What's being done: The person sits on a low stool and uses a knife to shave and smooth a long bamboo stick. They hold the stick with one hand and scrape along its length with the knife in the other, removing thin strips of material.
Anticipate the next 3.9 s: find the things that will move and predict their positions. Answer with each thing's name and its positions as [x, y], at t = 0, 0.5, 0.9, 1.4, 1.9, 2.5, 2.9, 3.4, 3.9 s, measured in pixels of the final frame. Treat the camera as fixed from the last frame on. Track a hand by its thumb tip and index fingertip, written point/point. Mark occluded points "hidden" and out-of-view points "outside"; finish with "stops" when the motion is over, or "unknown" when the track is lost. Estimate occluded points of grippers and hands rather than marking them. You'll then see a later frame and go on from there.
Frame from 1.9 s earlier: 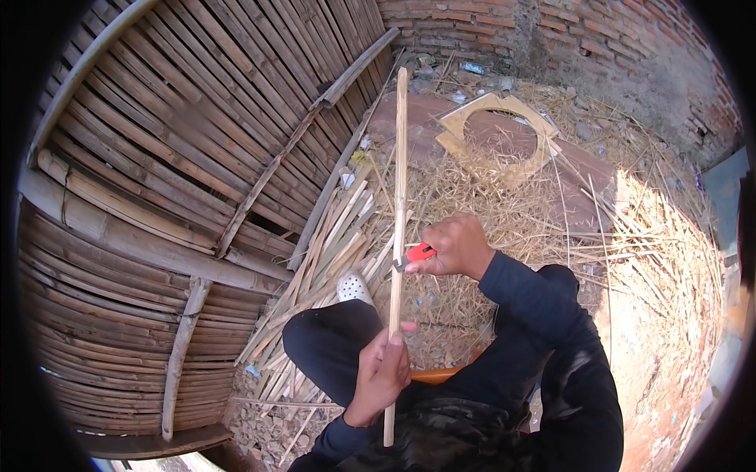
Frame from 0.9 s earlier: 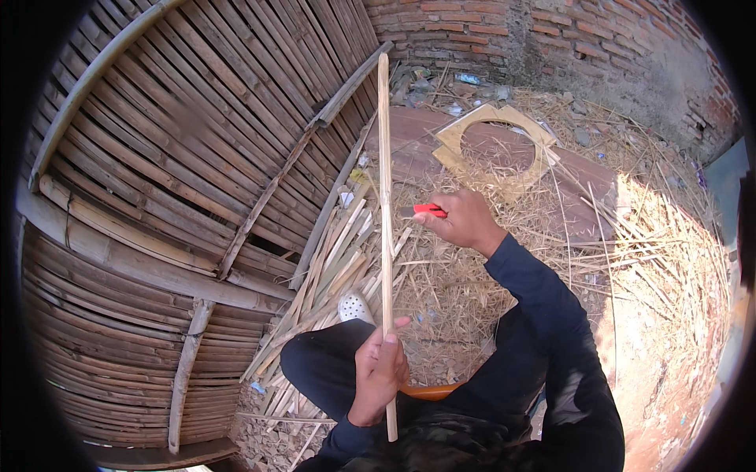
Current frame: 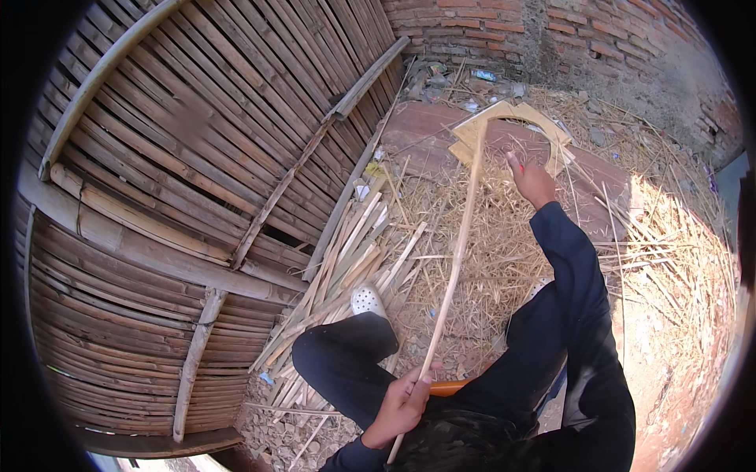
long bamboo stick: [452, 283] [413, 240] [406, 243] [465, 276] [401, 241] [461, 273] [402, 239] [412, 248] [407, 247]
red utility knife: [434, 248] [431, 272] [426, 260] [432, 253] [437, 247] [436, 258] [435, 266] [431, 259] [432, 298]
left hand: [429, 377]/[439, 365] [414, 337]/[423, 321] [413, 341]/[414, 320] [433, 388]/[442, 370] [406, 339]/[410, 321] [432, 372]/[440, 357] [402, 320]/[425, 322] [410, 322]/[424, 336] [399, 322]/[415, 338]
right hand: [511, 156]/[525, 177] [421, 294]/[447, 268] [413, 282]/[447, 254] [514, 134]/[520, 166] [426, 261]/[453, 246] [519, 147]/[529, 173] [424, 284]/[449, 264] [418, 279]/[450, 260] [420, 321]/[439, 291]

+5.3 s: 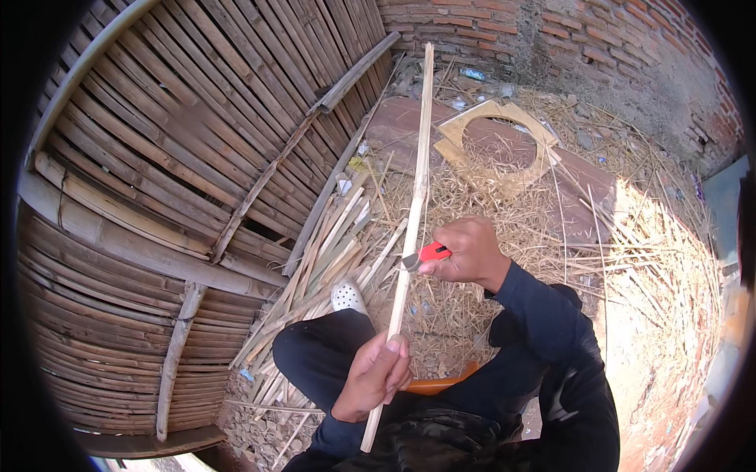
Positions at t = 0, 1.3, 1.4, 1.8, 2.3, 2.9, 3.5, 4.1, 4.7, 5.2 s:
long bamboo stick: [411, 236] [391, 237] [400, 234] [397, 237] [413, 240] [498, 283] [399, 234] [412, 248] [388, 250] [390, 227]
red utility knife: [432, 253] [432, 250] [413, 284] [421, 290] [430, 266] [429, 264] [427, 261] [440, 205] [497, 167] [414, 291]
left hand: [396, 340]/[407, 356] [391, 325]/[400, 326] [398, 322]/[409, 323] [394, 319]/[412, 328] [404, 333]/[418, 344] [425, 402]/[436, 409] [407, 324]/[418, 328] [419, 339]/[428, 345] [390, 347]/[400, 351] [399, 331]/[407, 334]
right hand: [415, 274]/[444, 250] [421, 266]/[452, 255] [405, 300]/[433, 277] [408, 313]/[441, 283] [414, 291]/[448, 267] [536, 130]/[539, 165] [409, 289]/[442, 263] [419, 222]/[452, 217] [480, 155]/[498, 183] [401, 313]/[435, 282]

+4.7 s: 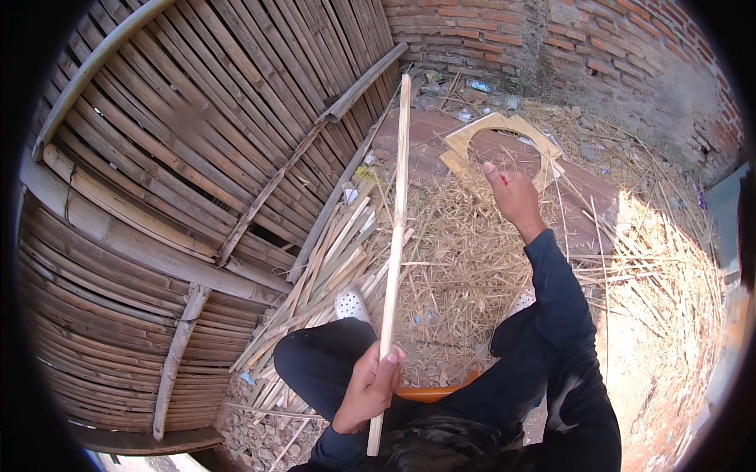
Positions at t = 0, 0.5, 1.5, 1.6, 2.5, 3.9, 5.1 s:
long bamboo stick: [395, 257] [398, 234] [410, 254] [409, 256] [410, 261] [458, 287] [403, 273]
red utility knife: [502, 178] [419, 298] [438, 219] [439, 217] [437, 234] hidden hidden
left hand: [394, 352]/[404, 356] [404, 337]/[412, 339] [417, 356]/[420, 354] [415, 356]/[419, 355] [410, 368]/[412, 365] [409, 403]/[411, 400] [398, 376]/[401, 375]
right hand: [486, 166]/[503, 194] [407, 319]/[440, 289] [421, 235]/[451, 223] [424, 228]/[456, 217] [420, 247]/[453, 238] [537, 149]/[541, 179] [538, 156]/[541, 183]

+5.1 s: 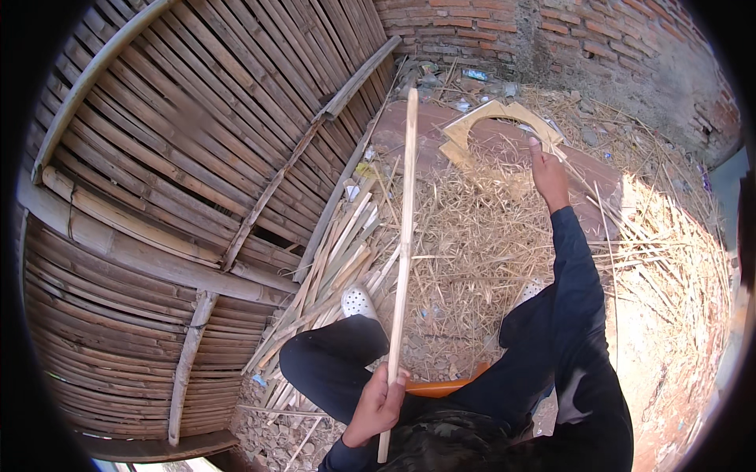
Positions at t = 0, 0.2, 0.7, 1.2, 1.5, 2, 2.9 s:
long bamboo stick: [403, 274] [386, 245] [394, 242] [407, 256] [410, 262] [427, 277] [396, 249]
red utility knife: hidden [475, 191] [419, 283] [426, 253] [428, 248] [423, 266] [411, 300]
left hand: [403, 376]/[406, 375] [393, 358]/[397, 357] [404, 342]/[406, 322] [409, 348]/[411, 328] [411, 359]/[414, 339] [410, 385]/[417, 364] [399, 345]/[402, 321]
right hand: [533, 147]/[539, 174] [466, 193]/[485, 208] [406, 296]/[440, 272] [407, 274]/[436, 262] [414, 264]/[442, 250] [489, 161]/[502, 188] [397, 312]/[428, 289]

